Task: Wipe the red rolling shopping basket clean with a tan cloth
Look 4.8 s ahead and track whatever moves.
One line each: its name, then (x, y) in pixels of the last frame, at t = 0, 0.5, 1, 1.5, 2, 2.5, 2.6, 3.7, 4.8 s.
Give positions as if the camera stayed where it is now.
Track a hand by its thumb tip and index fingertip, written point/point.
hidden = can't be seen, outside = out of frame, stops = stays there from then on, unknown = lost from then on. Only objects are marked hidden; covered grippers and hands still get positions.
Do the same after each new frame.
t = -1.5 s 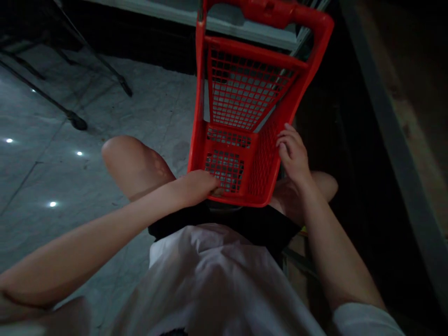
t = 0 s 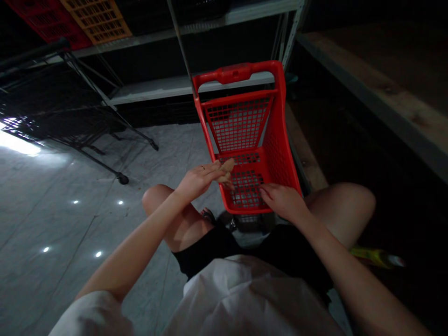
red rolling shopping basket: (245, 145) (240, 133) (242, 120) (247, 113) (252, 118) (251, 119) (249, 119) (231, 142) (236, 127)
tan cloth: (226, 171) (249, 175) (255, 165) (276, 154) (234, 121) (270, 139) (238, 125) (268, 140) (262, 130)
left hand: (216, 180)/(225, 175) (242, 180)/(249, 177) (254, 167)/(259, 165) (275, 164)/(280, 161) (227, 122)/(233, 120) (266, 141)/(268, 139) (236, 123)/(236, 125) (184, 164)/(198, 154) (221, 155)/(212, 141)
right hand: (261, 190)/(261, 194) (272, 164)/(273, 168) (277, 150)/(278, 155) (283, 146)/(276, 148) (286, 152)/(279, 154) (297, 148)/(295, 154) (295, 147)/(295, 154) (278, 136)/(277, 141) (270, 137)/(261, 128)

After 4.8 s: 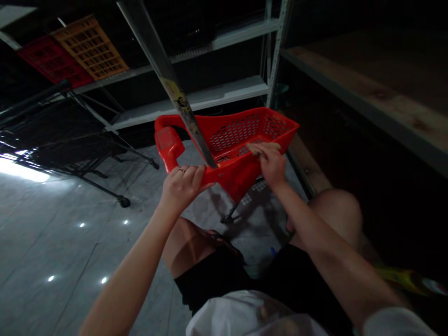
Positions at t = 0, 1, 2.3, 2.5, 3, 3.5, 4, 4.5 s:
red rolling shopping basket: (227, 149) (221, 140) (218, 126) (220, 131) (226, 129) (238, 126) (245, 133) (244, 140)
tan cloth: (255, 148) (251, 153) (236, 131) (241, 126) (249, 122) (255, 124) (272, 133) (246, 149)
left hand: (213, 182)/(203, 168) (239, 152)/(230, 164) (213, 127)/(210, 135) (214, 130)/(212, 132) (229, 126)/(227, 130) (225, 137)/(219, 147) (226, 139)/(222, 150) (224, 151)/(220, 160)
right hand: (264, 155)/(254, 146) (254, 165)/(257, 147) (227, 143)/(212, 129) (242, 138)/(230, 126) (237, 137)/(231, 125) (243, 137)/(238, 125) (276, 141)/(271, 126) (243, 166)/(232, 153)

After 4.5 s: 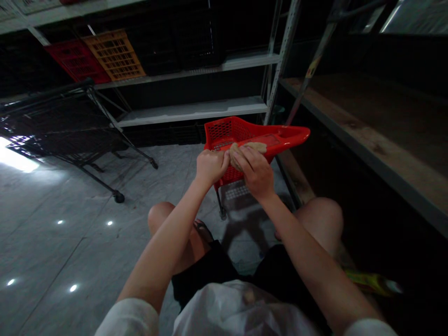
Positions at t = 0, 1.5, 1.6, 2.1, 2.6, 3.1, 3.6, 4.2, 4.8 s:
red rolling shopping basket: (245, 145) (251, 141) (252, 140) (252, 136) (256, 148) (256, 150) (252, 152) (247, 151) (248, 150)
tan cloth: (246, 151) (237, 154) (238, 158) (243, 146) (289, 160) (277, 168) (306, 158) (287, 160) (282, 151)
left hand: (228, 151)/(223, 160) (228, 154)/(226, 168) (229, 156)/(228, 167) (226, 141)/(232, 157) (268, 167)/(275, 169) (244, 159)/(245, 165) (260, 165)/(256, 170) (263, 159)/(258, 165) (264, 161)/(260, 167)
right hand: (243, 165)/(235, 153) (237, 172)/(235, 158) (239, 173)/(233, 163) (250, 159)/(244, 149) (297, 171)/(287, 166) (268, 183)/(260, 173) (297, 172)/(290, 160) (286, 167)/(303, 156) (272, 163)/(268, 155)

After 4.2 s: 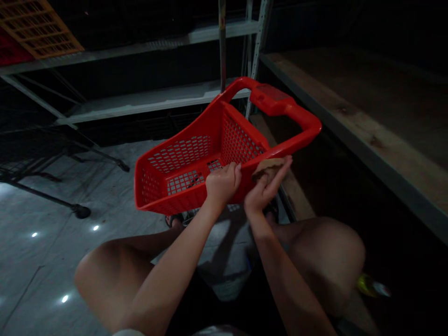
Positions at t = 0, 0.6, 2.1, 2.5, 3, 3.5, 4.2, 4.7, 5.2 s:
red rolling shopping basket: (217, 157) (218, 156) (207, 133) (204, 135) (204, 136) (207, 140) (215, 147) stops
tan cloth: (269, 167) (262, 157) (233, 166) (241, 150) (236, 174) hidden hidden (249, 178) (253, 166)
left hand: (238, 166)/(234, 172) (239, 169)/(236, 175) (222, 134)/(217, 138) (220, 135)/(216, 139) (223, 137)/(216, 143) (228, 143)/(220, 149) (238, 147)/(229, 153) stops
right hand: (268, 176)/(289, 161) (249, 173)/(244, 161) (237, 168)/(233, 162) (243, 152)/(247, 145) (234, 172)/(239, 170) unknown

